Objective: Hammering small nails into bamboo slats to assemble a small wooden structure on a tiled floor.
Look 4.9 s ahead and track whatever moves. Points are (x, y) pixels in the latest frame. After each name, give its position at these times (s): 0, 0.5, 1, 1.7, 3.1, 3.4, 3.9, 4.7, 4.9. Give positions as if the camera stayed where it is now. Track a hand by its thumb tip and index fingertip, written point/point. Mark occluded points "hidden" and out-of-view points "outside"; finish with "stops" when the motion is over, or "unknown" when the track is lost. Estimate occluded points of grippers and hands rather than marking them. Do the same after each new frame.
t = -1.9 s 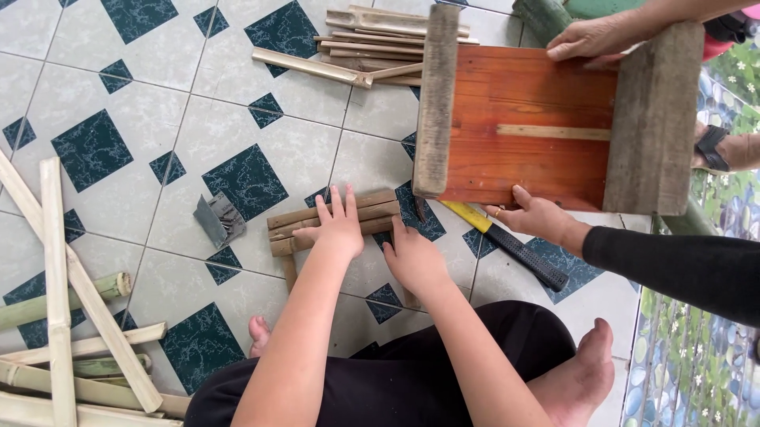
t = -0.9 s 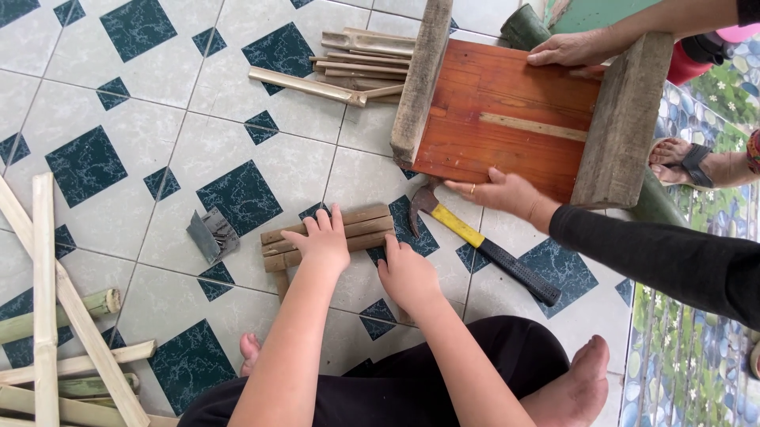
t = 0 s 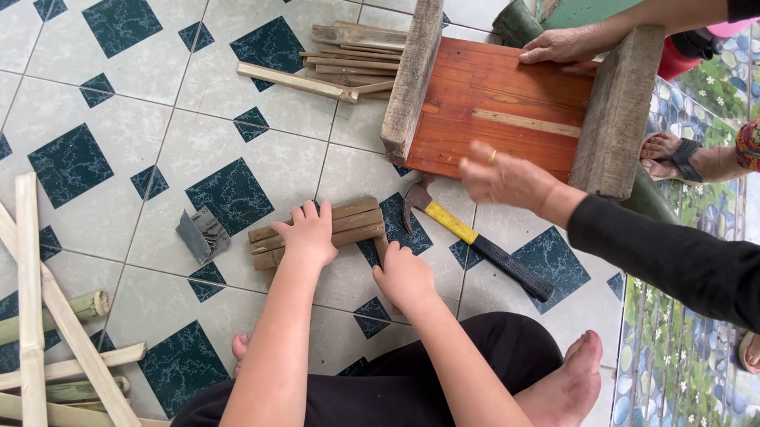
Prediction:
left hand: (320, 245)/(322, 206) (319, 245)/(321, 208) (315, 247)/(319, 210) (319, 240)/(323, 206) (344, 40)/outside (351, 58)/outside (347, 86)/(323, 46) (337, 305)/(321, 267) (334, 278)/(321, 245)
right hand: (379, 267)/(395, 259) (378, 269)/(396, 258) (384, 251)/(399, 239) (386, 251)/(410, 218) (384, 269)/(403, 250) (387, 271)/(404, 241) (389, 273)/(408, 239) (386, 266)/(408, 236) (387, 265)/(406, 236)

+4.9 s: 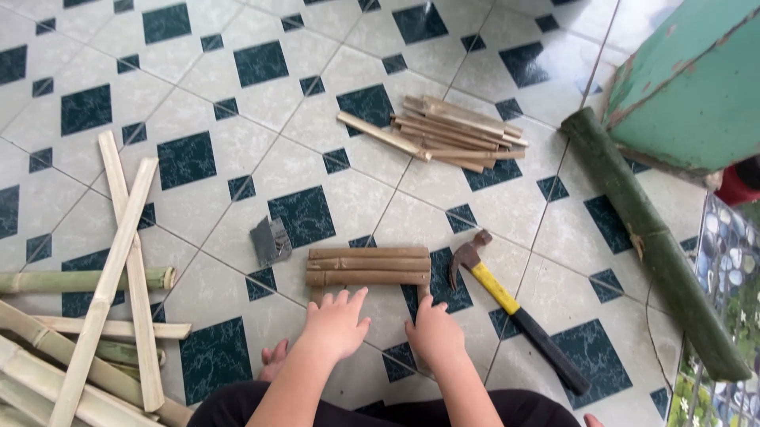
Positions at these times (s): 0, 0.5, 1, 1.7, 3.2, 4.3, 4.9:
left hand: (365, 320)/(360, 289) (362, 309)/(358, 281) (361, 308)/(358, 281) (361, 304)/(359, 284) (362, 303)/(360, 281) (363, 302)/(360, 275) (362, 300)/(359, 272)

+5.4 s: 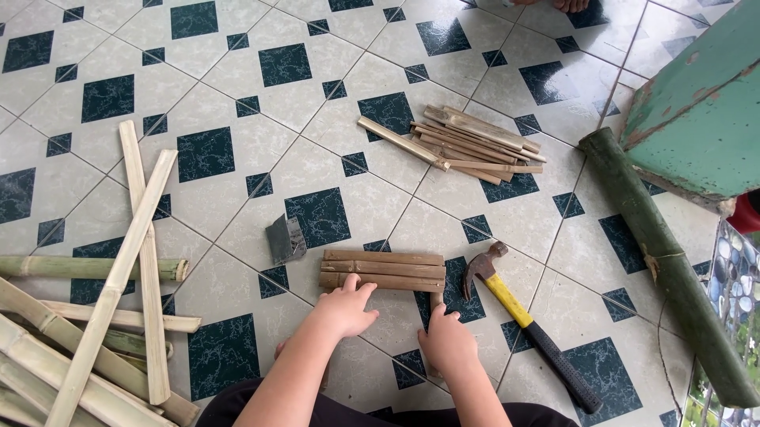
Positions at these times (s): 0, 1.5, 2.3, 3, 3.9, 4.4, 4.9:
left hand: (373, 313)/(370, 285) (370, 313)/(368, 284) (367, 307)/(365, 294) (330, 350)/(325, 366) outside/(329, 425) (315, 408)/(303, 425) (333, 357)/(332, 374)
right hand: (424, 331)/(447, 305) (422, 331)/(445, 305) (419, 338)/(439, 314) (360, 393)/(359, 394) (341, 402)/(337, 394) (332, 419)/(333, 415) (428, 274)/(418, 248)

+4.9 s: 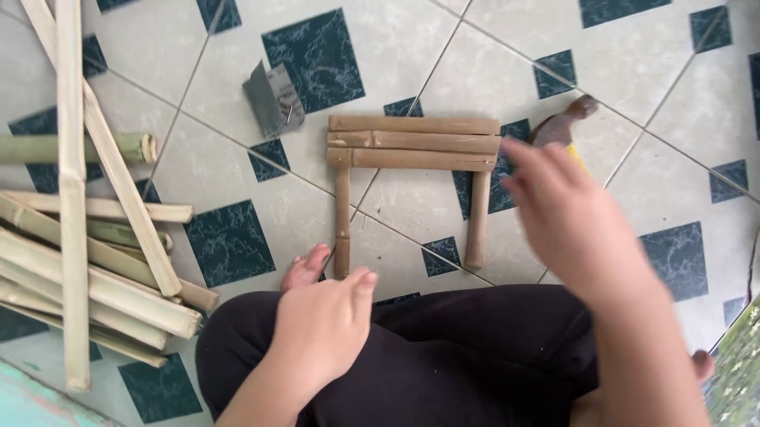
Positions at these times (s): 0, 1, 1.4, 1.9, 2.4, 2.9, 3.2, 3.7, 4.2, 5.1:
claw hammer with yellow and black handle: (574, 154) (574, 154) (574, 154) (574, 154) (574, 154) (574, 154) (574, 154) (597, 175) (596, 167) (587, 127)
small metal nail: hidden hidden hidden (532, 156) (527, 154) (511, 149) (509, 156) (507, 152) (506, 158) hidden
left hand: (364, 277)/(365, 278) (474, 162)/(492, 125) (476, 156)/(490, 134) (533, 153)/(538, 146) (523, 152)/(527, 147) (512, 153)/(510, 147) (505, 157)/(506, 154) (503, 152)/(505, 151) (501, 156)/(502, 157) (498, 160)/(499, 157)
right hand: (512, 186)/(505, 141) (587, 264)/(580, 260) (546, 178)/(546, 169) (529, 165)/(549, 145) (560, 240)/(553, 234) (624, 246)/(653, 242) (570, 225)/(596, 203) (572, 227)/(596, 206) (579, 223)/(592, 206) (557, 204)/(572, 206)

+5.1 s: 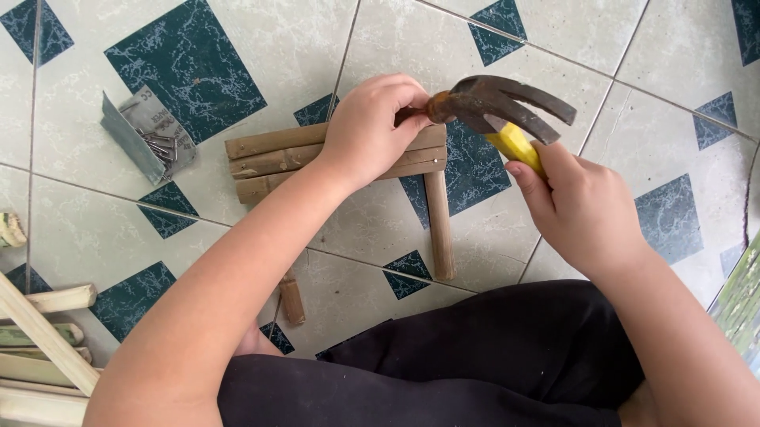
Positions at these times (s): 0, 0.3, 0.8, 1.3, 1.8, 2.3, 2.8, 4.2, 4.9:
claw hammer with yellow and black handle: (522, 152) (519, 147) (505, 157) (497, 153) (493, 155) (492, 155) (493, 154) (482, 157) (477, 168)
left hand: (428, 116)/(429, 113) (431, 115)/(417, 126) (421, 116)/(421, 124) (420, 120)/(417, 131) (420, 115)/(419, 131) (418, 117)/(415, 131) (418, 119)/(419, 130) stops
right hand: (513, 165)/(535, 161) (522, 163)/(536, 156) (515, 175)/(544, 185) (511, 175)/(538, 173) (512, 180)/(532, 163) (510, 181)/(529, 161) (508, 182)/(528, 162) (503, 188)/(525, 180) (500, 188)/(523, 183)

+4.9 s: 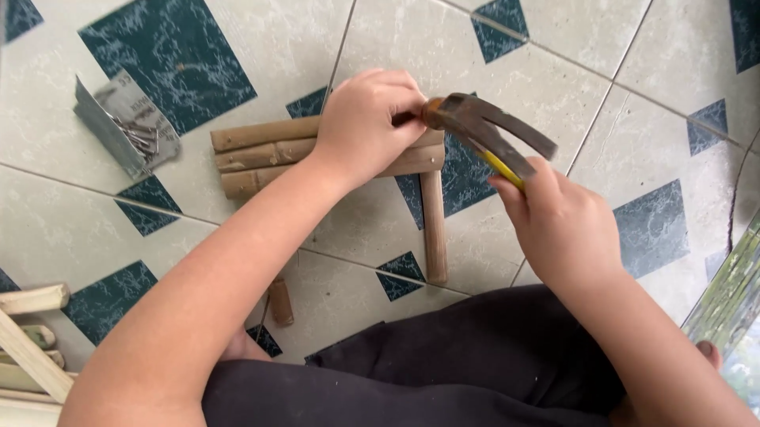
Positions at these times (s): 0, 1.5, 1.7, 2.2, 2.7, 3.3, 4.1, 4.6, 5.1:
claw hammer with yellow and black handle: (507, 168) (509, 162) (514, 172) (536, 154) (540, 128) (560, 116) (567, 106) (565, 135) (558, 139)
left hand: (421, 112)/(424, 121) (403, 106)/(401, 88) (392, 107)/(402, 82) (388, 108)/(394, 92) (378, 107)/(385, 91) (365, 106)/(378, 89) (365, 103)/(392, 88) (425, 106)/(426, 108) (421, 100)/(427, 105)
right hand: (501, 181)/(525, 176) (502, 175)/(525, 160) (507, 179)/(524, 164) (529, 174)/(554, 183) (529, 146)/(557, 175) (549, 128)/(575, 160) (559, 119)/(562, 150) (556, 144)/(575, 184) (546, 150)/(564, 181)

